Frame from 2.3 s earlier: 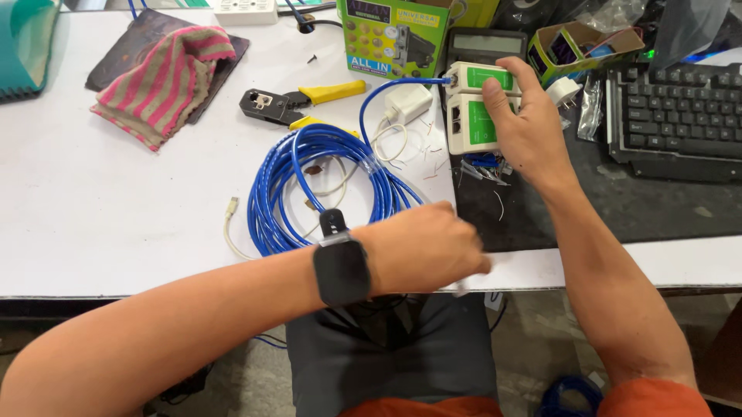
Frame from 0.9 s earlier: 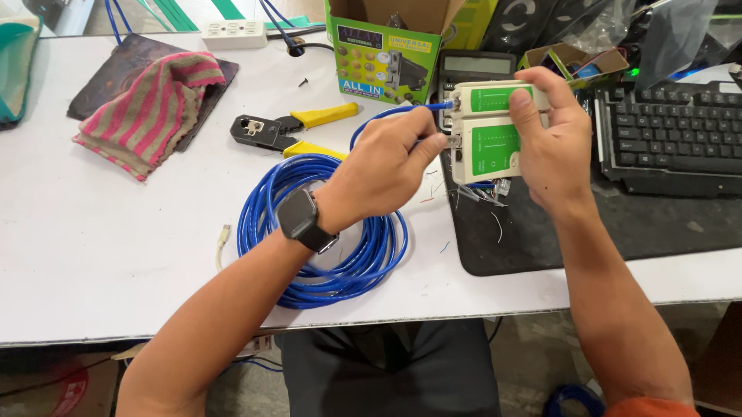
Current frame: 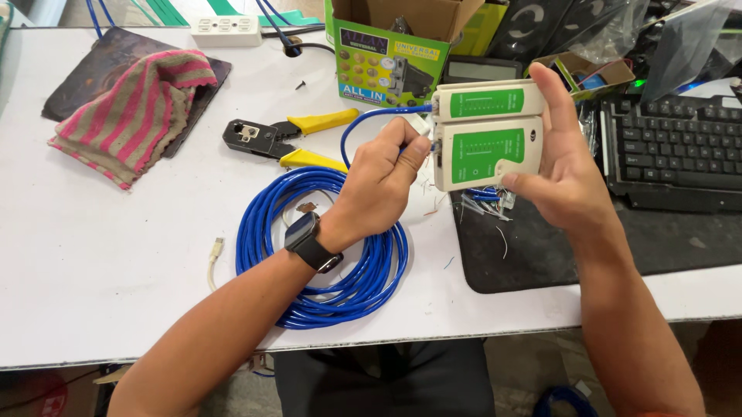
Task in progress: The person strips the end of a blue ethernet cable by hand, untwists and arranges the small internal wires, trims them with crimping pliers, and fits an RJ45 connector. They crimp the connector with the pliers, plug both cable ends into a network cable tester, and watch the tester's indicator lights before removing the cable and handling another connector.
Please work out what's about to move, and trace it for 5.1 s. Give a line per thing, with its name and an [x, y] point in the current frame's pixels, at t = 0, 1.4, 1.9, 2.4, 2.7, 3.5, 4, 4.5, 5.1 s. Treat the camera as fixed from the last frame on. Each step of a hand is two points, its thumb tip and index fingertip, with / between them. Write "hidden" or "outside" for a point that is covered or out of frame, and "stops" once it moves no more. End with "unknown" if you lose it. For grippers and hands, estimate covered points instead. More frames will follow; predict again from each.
white and green network cable tester: [489, 134] [482, 142] [484, 140] [492, 127] [493, 128] [485, 161] [502, 114] stops
left hand: [424, 139]/[415, 154] [418, 152]/[415, 173] [420, 152]/[414, 171] [419, 151]/[418, 167] [420, 153]/[419, 168] [411, 176]/[454, 120] [431, 178]/[435, 101] [429, 176]/[430, 102] [430, 174]/[428, 105]
right hand: [509, 182]/[537, 70] [496, 177]/[516, 78] [499, 177]/[530, 73] [512, 166]/[539, 73] [509, 168]/[540, 69] [503, 196]/[500, 91] [546, 137]/[578, 88] [555, 143]/[571, 86] [515, 148]/[598, 52]

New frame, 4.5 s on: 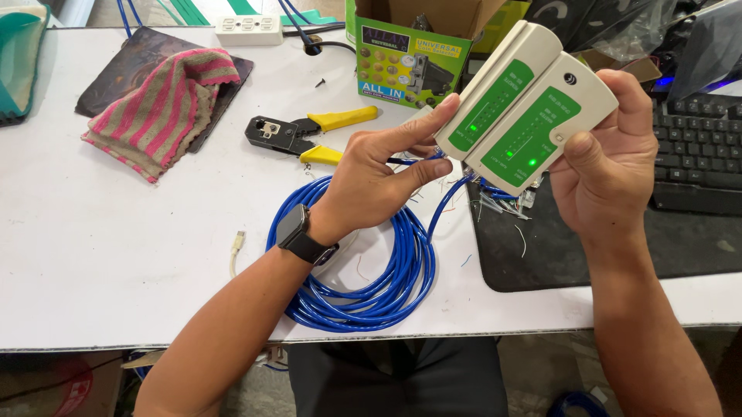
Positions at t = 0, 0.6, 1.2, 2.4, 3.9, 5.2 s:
white and green network cable tester: [526, 111] [527, 108] [530, 122] [536, 121] stops
left hand: [451, 173]/[455, 99] [452, 171]/[452, 102] [474, 194]/[469, 129] [472, 177]/[464, 118] [468, 177]/[465, 119] [462, 175]/[469, 117]
right hand: [582, 141]/[599, 83] [541, 146]/[629, 48] [561, 151]/[598, 83] [560, 153]/[609, 88] [561, 152]/[608, 89] [565, 151]/[606, 93]

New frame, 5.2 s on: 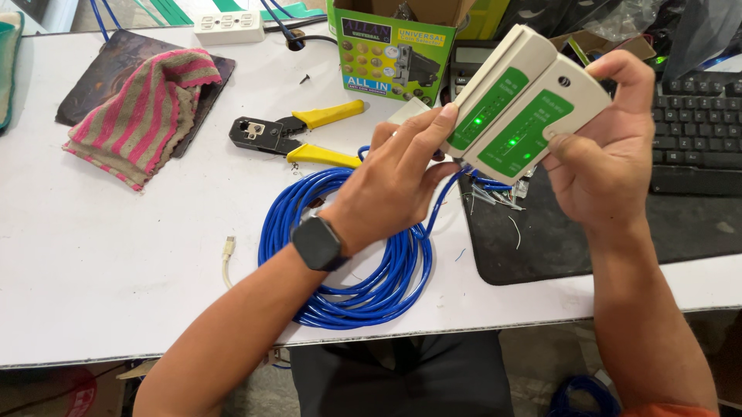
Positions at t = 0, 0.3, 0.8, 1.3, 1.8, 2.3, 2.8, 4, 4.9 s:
white and green network cable tester: [526, 105] [527, 99] [483, 75] [498, 96] [510, 106] [509, 112] [508, 111] [509, 112] [515, 80]
coiled blue ethernet cable: [344, 248] [346, 247] [337, 247] [337, 241] [347, 232] [349, 238] stops
left hand: [450, 167]/[451, 107] [439, 164]/[445, 119] [405, 161]/[395, 83] [393, 152]/outside [414, 157]/[500, 6] [409, 160]/[497, 16] [404, 167]/[494, 19] [405, 165]/[495, 19] [411, 144]/outside
right hand: [555, 137]/[595, 75] [551, 139]/[606, 60] [461, 142]/outside [457, 150]/[594, 17] [478, 154]/[601, 35] [477, 158]/[599, 40] [477, 160]/[600, 41] [477, 163]/[596, 42] [478, 142]/[617, 23]

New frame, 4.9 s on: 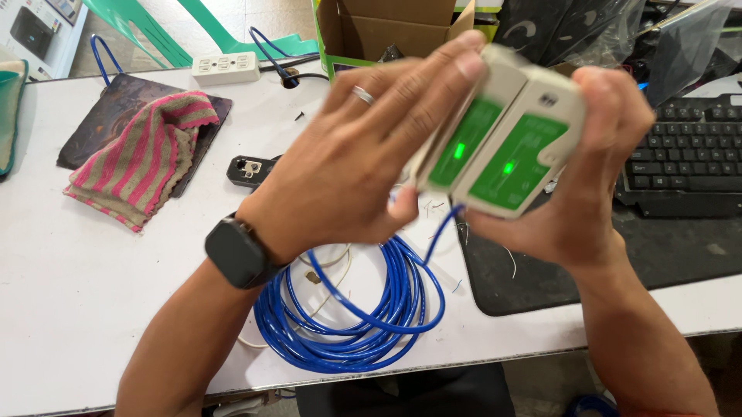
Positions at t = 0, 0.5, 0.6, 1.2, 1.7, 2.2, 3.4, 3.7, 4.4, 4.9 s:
white and green network cable tester: [499, 133] [510, 105] [506, 104] [508, 94] [483, 103] [492, 109] [519, 136] [571, 143] [573, 97] [543, 105]
coiled blue ethernet cable: [344, 294] [349, 293] [349, 291] [350, 279] [350, 278] [348, 265] [348, 270] [348, 272] [327, 274] [316, 266]
left hand: [402, 191]/[463, 56] [409, 180]/[412, 148] [435, 214]/[432, 170] [433, 192]/[452, 152] [453, 169]/[437, 147] [438, 166]/[454, 133] [436, 163]/[448, 133] [437, 162]/[451, 135] [423, 217]/[439, 194] [434, 239]/[429, 217]
right hand: [468, 182]/[590, 88] [464, 164]/[593, 74] [463, 162]/[586, 74] [470, 163]/[542, 104] [457, 185]/[520, 112] [471, 163]/[533, 125] [498, 157]/[545, 115] [523, 153]/[596, 114] [547, 111]/[591, 79] [457, 216]/[458, 196]

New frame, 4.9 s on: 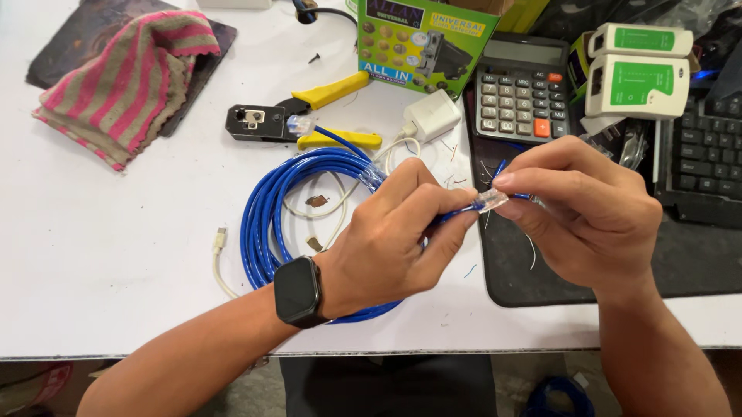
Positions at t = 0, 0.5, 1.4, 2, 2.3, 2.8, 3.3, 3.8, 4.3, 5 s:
coiled blue ethernet cable: [325, 235] [324, 235] [329, 241] [327, 243] [329, 244] [344, 255] [346, 257] [344, 261] [343, 259] [340, 242]
left hand: [466, 221]/[467, 195] [470, 232]/[469, 204] [471, 235]/[465, 209] [468, 239]/[485, 197] [469, 233]/[488, 191] [474, 235]/[466, 204] [469, 238]/[459, 201] [474, 247]/[458, 209] [470, 240]/[476, 210] [454, 228]/[480, 236]
right hand: [494, 197]/[503, 174] [495, 199]/[496, 185] [493, 204]/[492, 186] [512, 216]/[512, 200] [505, 210]/[490, 210] [490, 223]/[481, 219] [487, 223]/[478, 222] [485, 228]/[476, 224] [491, 234]/[488, 208] [473, 230]/[489, 225]

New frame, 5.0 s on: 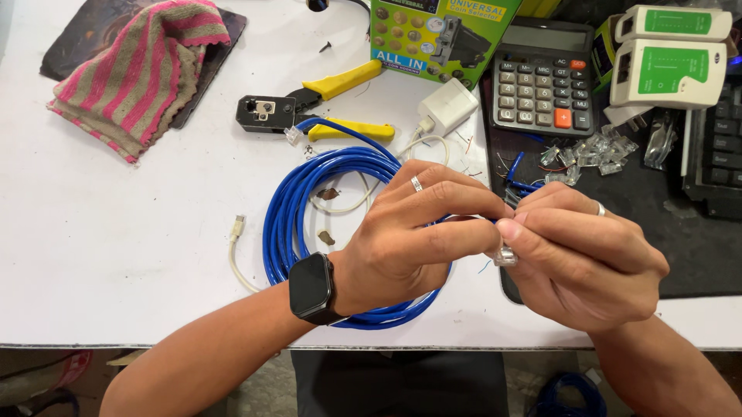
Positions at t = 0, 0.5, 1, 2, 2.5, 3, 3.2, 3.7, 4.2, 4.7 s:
coiled blue ethernet cable: [354, 237] [352, 238] [350, 237] [325, 235] [322, 236] [324, 239] [324, 240] [328, 248] stops
left hand: [472, 224]/[502, 234] [462, 227]/[497, 237] [473, 233]/[500, 245] [451, 233]/[476, 239] [465, 245]/[491, 222] [465, 242]/[497, 223] [471, 243]/[497, 224] [483, 255]/[498, 228] [483, 263]/[493, 231] [477, 263]/[494, 232]
right hand: [492, 226]/[510, 222] [488, 236]/[509, 224] [492, 234]/[513, 232] [516, 250]/[535, 206] [520, 231]/[532, 211] [520, 233]/[525, 213] [520, 236]/[525, 213] [521, 238]/[525, 213] [517, 244]/[520, 219] [514, 243]/[519, 220]

